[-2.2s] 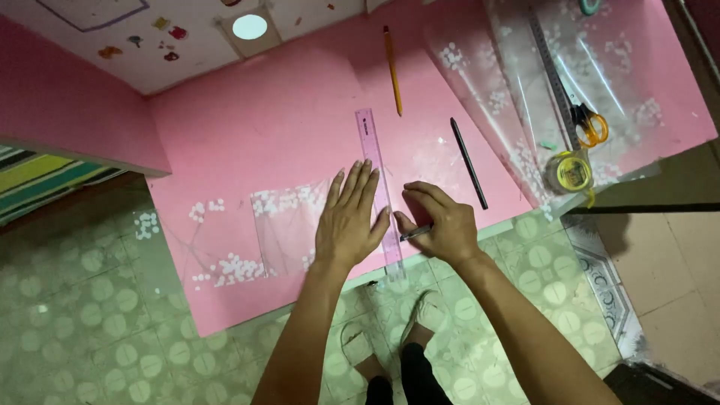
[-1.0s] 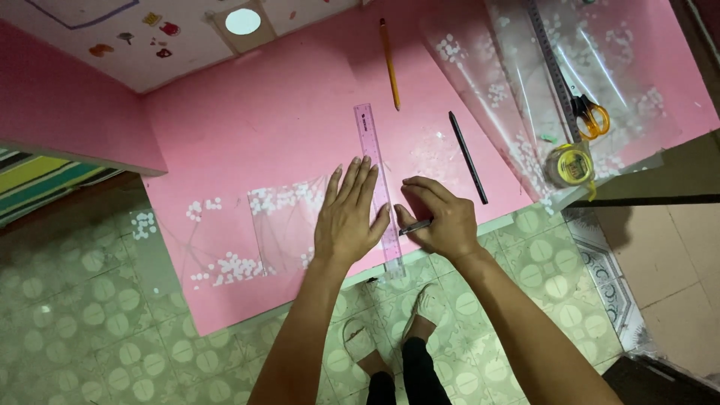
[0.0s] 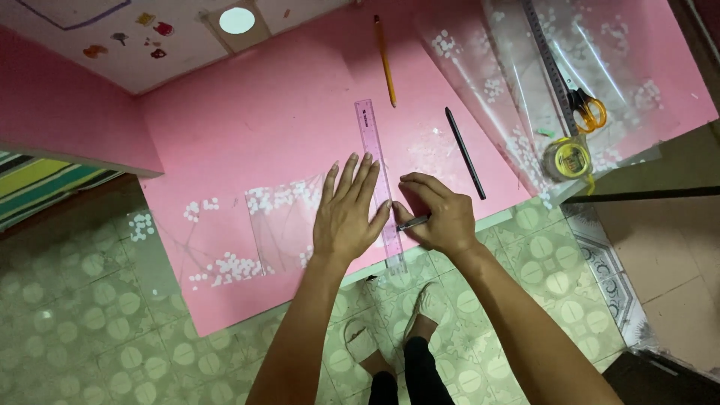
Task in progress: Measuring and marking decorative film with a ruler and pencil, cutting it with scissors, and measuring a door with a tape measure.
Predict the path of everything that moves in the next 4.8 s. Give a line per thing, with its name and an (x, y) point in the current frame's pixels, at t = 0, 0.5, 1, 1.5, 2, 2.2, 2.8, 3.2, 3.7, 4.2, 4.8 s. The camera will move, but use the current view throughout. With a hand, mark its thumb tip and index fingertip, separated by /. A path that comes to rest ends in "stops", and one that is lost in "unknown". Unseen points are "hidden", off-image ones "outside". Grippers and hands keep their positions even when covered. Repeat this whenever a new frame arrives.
slim metal craft knife: (414, 223) (414, 223) (418, 222) (454, 190) (453, 188) (447, 184) (415, 160) (404, 155) (385, 159) (388, 165) (390, 177)
left hand: (390, 200)/(378, 162) (389, 200)/(378, 163) (389, 199)/(379, 163) (387, 199)/(378, 163) (388, 198)/(378, 163) (386, 199)/(378, 163) (388, 200)/(379, 163) (385, 204)/(377, 165) (376, 212)/(377, 164) stops
right hand: (395, 205)/(400, 186) (396, 206)/(400, 187) (408, 198)/(402, 185) (443, 172)/(422, 176) (440, 172)/(422, 179) (432, 177)/(430, 167) (416, 168)/(415, 159) (405, 160)/(401, 155) (393, 178)/(390, 151) (392, 192)/(395, 164) (397, 207)/(398, 174)

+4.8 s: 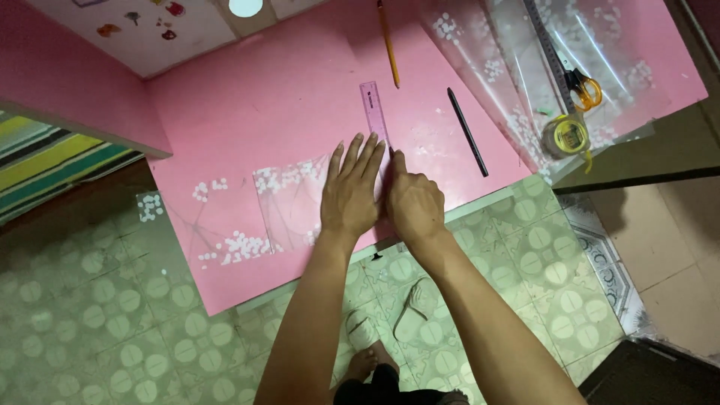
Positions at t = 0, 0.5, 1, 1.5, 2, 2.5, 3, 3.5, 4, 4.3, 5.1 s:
pink transparent ruler: (385, 166) (386, 164) (386, 166) (386, 165) (380, 168) (376, 166) (375, 167) (367, 162) (331, 176) (293, 204) (290, 236)
slim metal craft knife: (393, 158) (398, 188) (404, 214) (408, 233) (448, 208) (419, 193) (493, 52) (420, 150) (388, 165) (392, 171) (430, 206)
small floral clear film piece: (327, 201) (327, 201) (327, 201) (327, 201) (327, 201) (327, 201) (327, 201) (327, 201) (325, 197) (328, 196) (357, 194)
left hand: (375, 191)/(382, 144) (395, 181)/(384, 143) (394, 181)/(384, 146) (393, 181)/(383, 145) (384, 179)/(380, 144) (386, 176)/(378, 142) (388, 177)/(374, 139) (377, 170)/(359, 137) (334, 187)/(330, 157) (298, 228)/(276, 206) (316, 287)/(311, 281)
right hand: (400, 187)/(401, 155) (406, 217)/(404, 184) (406, 237)/(409, 213) (414, 261)/(414, 232) (449, 224)/(447, 214) (412, 203)/(407, 192) (471, 39)/(468, 41) (397, 170)/(403, 146) (387, 174)/(379, 160) (391, 179)/(384, 165) (406, 215)/(424, 209)

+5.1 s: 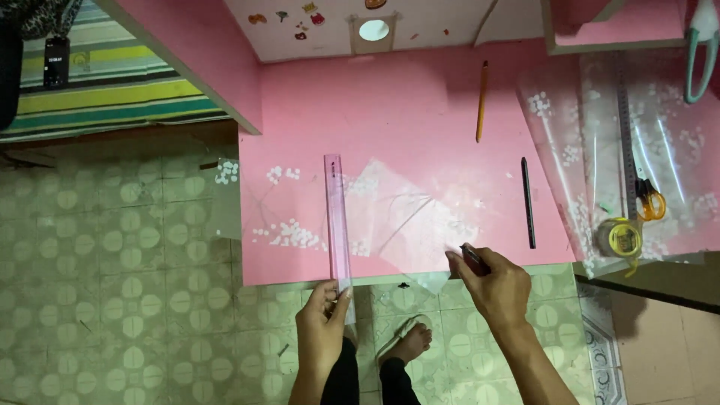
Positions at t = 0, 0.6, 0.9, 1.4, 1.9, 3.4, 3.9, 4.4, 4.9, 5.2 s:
pink transparent ruler: (339, 239) (334, 211) (336, 194) (341, 184) (378, 202) (418, 192) stops
slim metal craft knife: (474, 256) (486, 239) (481, 241) (497, 213) (465, 264) (461, 230) (457, 237) stops
small floral clear film piece: (412, 223) (408, 218) (404, 220) (416, 218) (393, 218) (389, 208) stops
left hand: (348, 293)/(343, 285) (361, 273)/(351, 269) (366, 261)/(354, 253) (367, 251)/(356, 246) (400, 257)/(395, 253) (428, 209)/(414, 175) (425, 207)/(415, 174) (416, 165)/(408, 136) stops
right hand: (449, 257)/(466, 256) (453, 251)/(487, 233) (453, 250)/(481, 250) (488, 220)/(481, 219) (446, 264)/(443, 266) (437, 251)/(442, 217) (434, 253)/(437, 226) stops

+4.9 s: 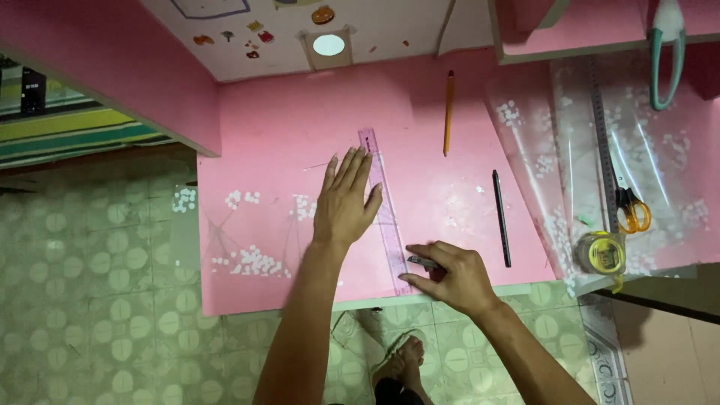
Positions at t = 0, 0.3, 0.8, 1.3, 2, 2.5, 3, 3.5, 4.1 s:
slim metal craft knife: (424, 262) (425, 263) (423, 264) (427, 261) (435, 264) (429, 268) (430, 268) (427, 207) (382, 157)
left hand: (381, 186)/(371, 155) (381, 186)/(371, 156) (380, 187)/(371, 157) (382, 187)/(372, 158) (382, 188)/(371, 158) (382, 188)/(372, 158) (391, 235)/(372, 161) (389, 238)/(371, 160) (381, 242)/(373, 163)
right hand: (404, 278)/(404, 249) (405, 277)/(404, 248) (405, 277)/(404, 250) (404, 281)/(406, 248) (413, 274)/(427, 255) (412, 286)/(422, 258) (414, 289)/(422, 261) (423, 216)/(421, 208) (382, 184)/(386, 155)

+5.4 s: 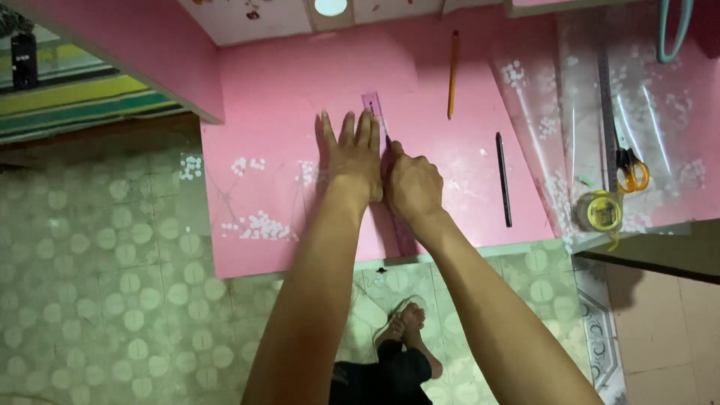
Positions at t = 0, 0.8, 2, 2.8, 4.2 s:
slim metal craft knife: (389, 146) (398, 177) (414, 243) (418, 262) (514, 239)
left hand: (372, 189)/(373, 120) (379, 201)/(374, 120) (397, 217)/(377, 121) (399, 217)/(378, 121) (380, 161)/(370, 134)
right hand: (397, 176)/(394, 147) (410, 205)/(404, 178) (419, 258)/(416, 246) (428, 285)/(424, 264) (492, 221)/(521, 193)

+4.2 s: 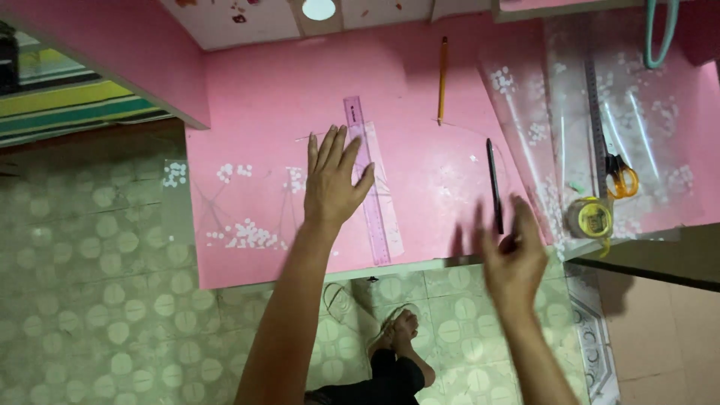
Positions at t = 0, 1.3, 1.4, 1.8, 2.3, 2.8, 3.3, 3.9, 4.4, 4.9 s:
pink transparent ruler: (367, 181) (334, 190) (339, 191) (270, 209) (276, 226) (282, 209) (391, 189) stops
slim metal craft knife: (509, 243) (435, 226) (439, 225) (453, 145) (363, 120) (391, 236) (474, 215) (425, 236) (422, 242) (421, 224)
small floral clear film piece: (350, 196) (360, 195) (365, 193) (389, 186) (384, 183) (370, 193) stops
left hand: (371, 165)/(360, 138) (339, 188)/(319, 187) (346, 189)/(318, 188) (270, 193)/(270, 193) (272, 211)/(278, 215) (286, 196)/(289, 203) (396, 172)/(385, 178) (397, 194)/(391, 158) (395, 162)/(387, 126) (396, 160)/(387, 126)
right hand: (486, 225)/(515, 196) (405, 230)/(423, 221) (411, 230)/(425, 221) (447, 162)/(443, 149) (365, 131)/(353, 100) (379, 240)/(385, 203) (441, 211)/(441, 199) (404, 237)/(407, 216) (406, 245)/(404, 216) (404, 231)/(406, 204)

